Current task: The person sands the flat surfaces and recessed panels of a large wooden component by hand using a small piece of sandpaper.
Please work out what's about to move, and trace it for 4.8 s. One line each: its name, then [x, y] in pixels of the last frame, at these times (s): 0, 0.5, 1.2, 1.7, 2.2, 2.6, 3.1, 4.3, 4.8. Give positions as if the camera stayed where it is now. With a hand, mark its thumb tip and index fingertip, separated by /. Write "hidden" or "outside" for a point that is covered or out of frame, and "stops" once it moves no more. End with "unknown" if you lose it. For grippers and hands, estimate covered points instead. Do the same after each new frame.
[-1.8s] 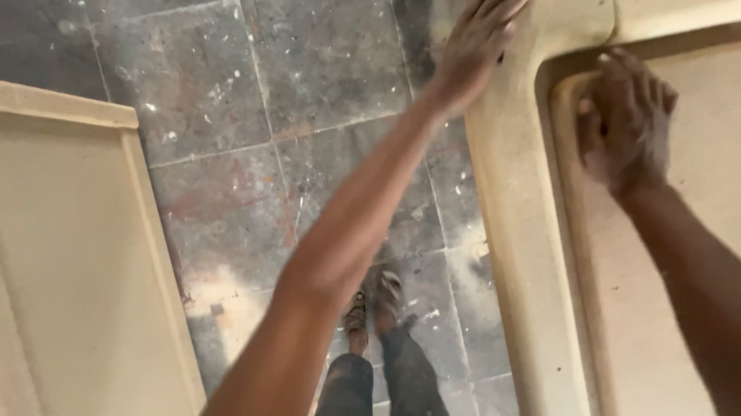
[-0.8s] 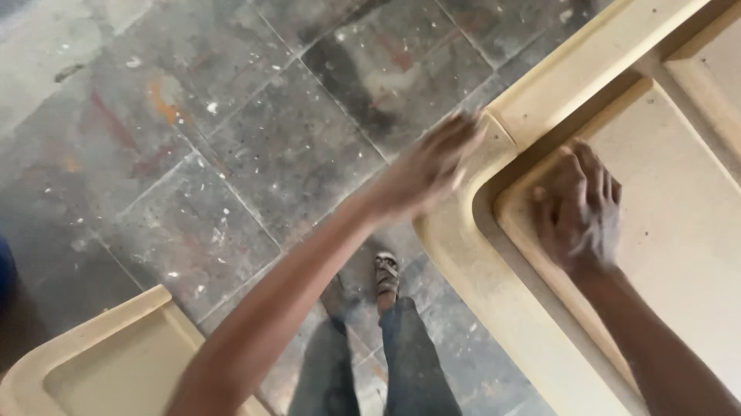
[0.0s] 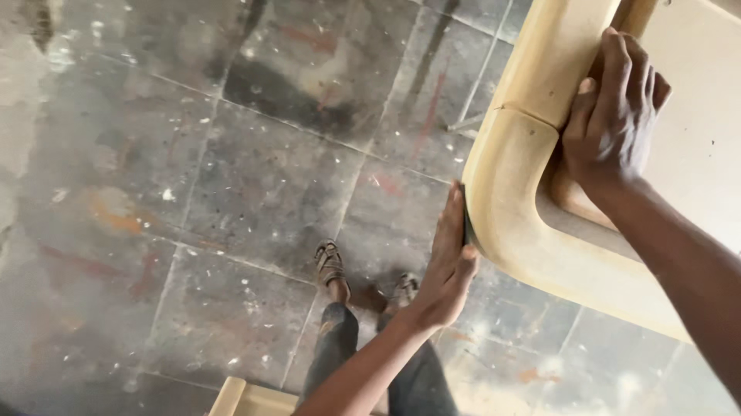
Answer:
small dark sandpaper piece: [465, 215] [473, 212] [478, 235] [496, 189] [531, 48] outside outside hidden hidden
left hand: [474, 247]/[458, 180] [502, 231]/[480, 165] [501, 272]/[477, 207] [520, 255]/[516, 182] [574, 50]/outside outside outside [511, 191]/[529, 136] outside
right hand: [589, 84]/[612, 41] [606, 94]/[629, 45] [607, 94]/[631, 44] [605, 88]/[639, 33] [612, 19]/outside outside outside unknown

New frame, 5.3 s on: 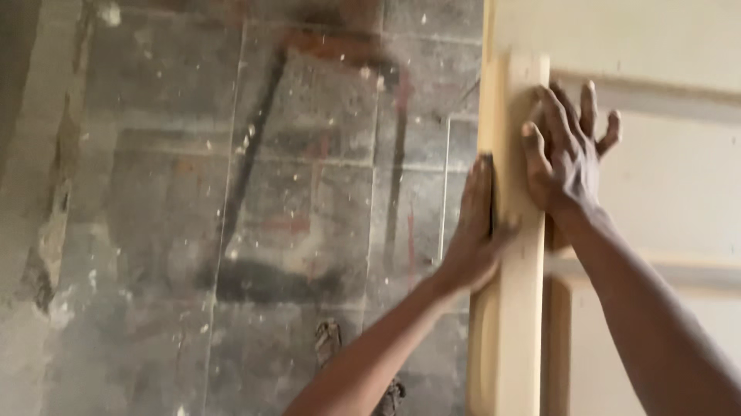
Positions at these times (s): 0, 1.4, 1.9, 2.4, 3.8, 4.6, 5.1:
small dark sandpaper piece: [491, 191] hidden outside outside [566, 41] [530, 57] [518, 50]
left hand: [518, 218]/[483, 161] outside outside outside [528, 54]/[592, 57] [478, 58]/[544, 58] [455, 56]/[526, 46]
right hand: [524, 127]/[537, 85] outside outside outside [644, 148]/[691, 108] [644, 157]/[686, 114] [640, 161]/[683, 115]

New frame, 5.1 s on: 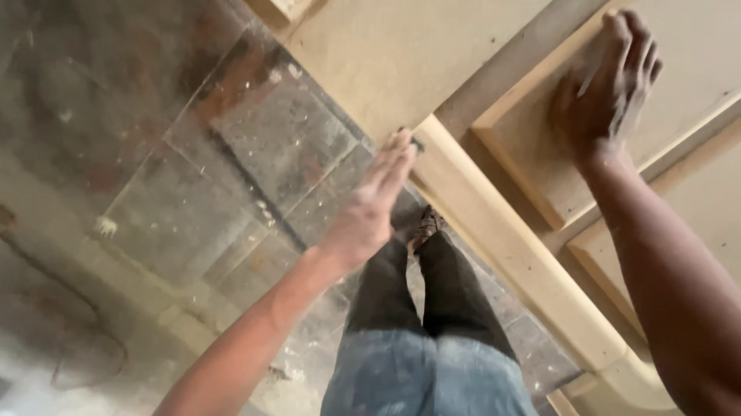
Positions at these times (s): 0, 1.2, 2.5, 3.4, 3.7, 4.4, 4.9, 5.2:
small dark sandpaper piece: [410, 143] [536, 382] [448, 128] [599, 312] [599, 312] [534, 243] [656, 365] [480, 171]
left hand: [371, 193]/[415, 143] [534, 378]/[573, 393] [470, 13]/outside [450, 8]/outside [460, 19]/[458, 3] [458, 25]/[456, 16] [452, 22]/[450, 16] [447, 20]/[446, 16]
right hand: [594, 85]/[609, 24] [545, 379]/[543, 336] [464, 165]/[450, 112] [595, 324]/[582, 292] [602, 333]/[605, 302] [515, 267]/[535, 244] [584, 359]/[619, 328] [402, 185]/[462, 151]

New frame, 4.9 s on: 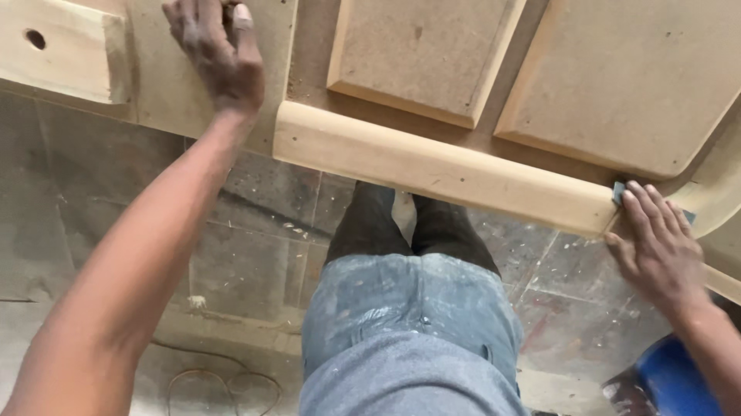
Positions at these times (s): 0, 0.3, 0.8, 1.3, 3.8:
small dark sandpaper piece: [651, 202] [361, 123] [594, 197] [444, 141] outside
left hand: [238, 15]/[234, 10] [233, 16]/[232, 12] [235, 12]/[233, 17] [242, 13]/[239, 4] [425, 139]/[409, 130]
right hand: [578, 231]/[598, 184] [303, 178]/[331, 118] [576, 215]/[579, 175] [412, 204]/[445, 152] outside/[726, 102]

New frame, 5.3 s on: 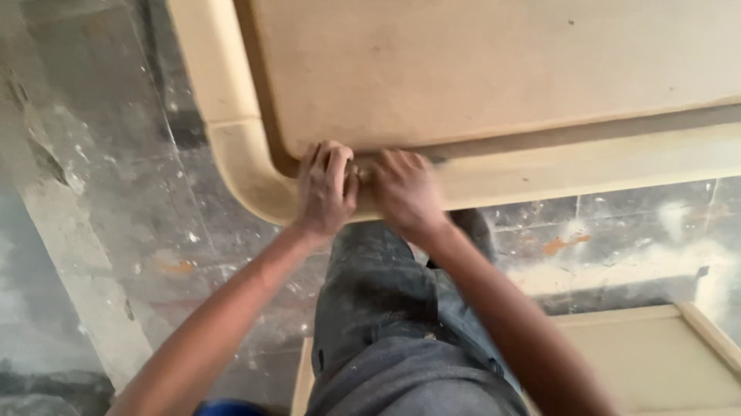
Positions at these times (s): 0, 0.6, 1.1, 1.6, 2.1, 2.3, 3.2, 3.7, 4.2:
small dark sandpaper piece: [419, 161] outside outside [621, 143] [713, 149] [399, 177] [385, 172] [324, 192] outside
left hand: [350, 166]/[350, 153] [516, 143]/[498, 145] [502, 152]/[496, 152] [494, 155]/[489, 142] [273, 185]/[251, 163] [263, 171]/[220, 154] [223, 169]/[207, 146] [224, 162]/[205, 143] [371, 160]/[355, 139]
right hand: [395, 182]/[393, 161] outside outside [599, 191]/[603, 151] [616, 180]/[672, 130] [359, 220]/[375, 167] [371, 210]/[356, 172] [299, 234]/[299, 190] [736, 148]/[732, 126]

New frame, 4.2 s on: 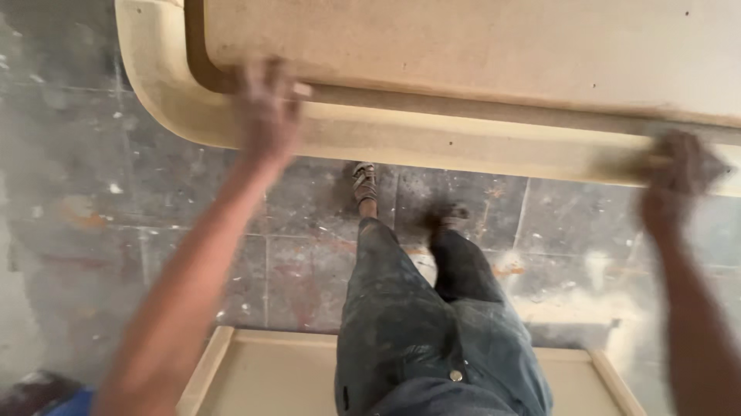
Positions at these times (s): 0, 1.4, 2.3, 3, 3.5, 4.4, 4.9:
small dark sandpaper piece: [695, 164] outside outside outside outside outside outside
left hand: [306, 87]/[294, 58] [663, 122]/[627, 128] outside outside outside outside outside
right hand: [645, 151]/[645, 132] outside outside outside outside outside outside

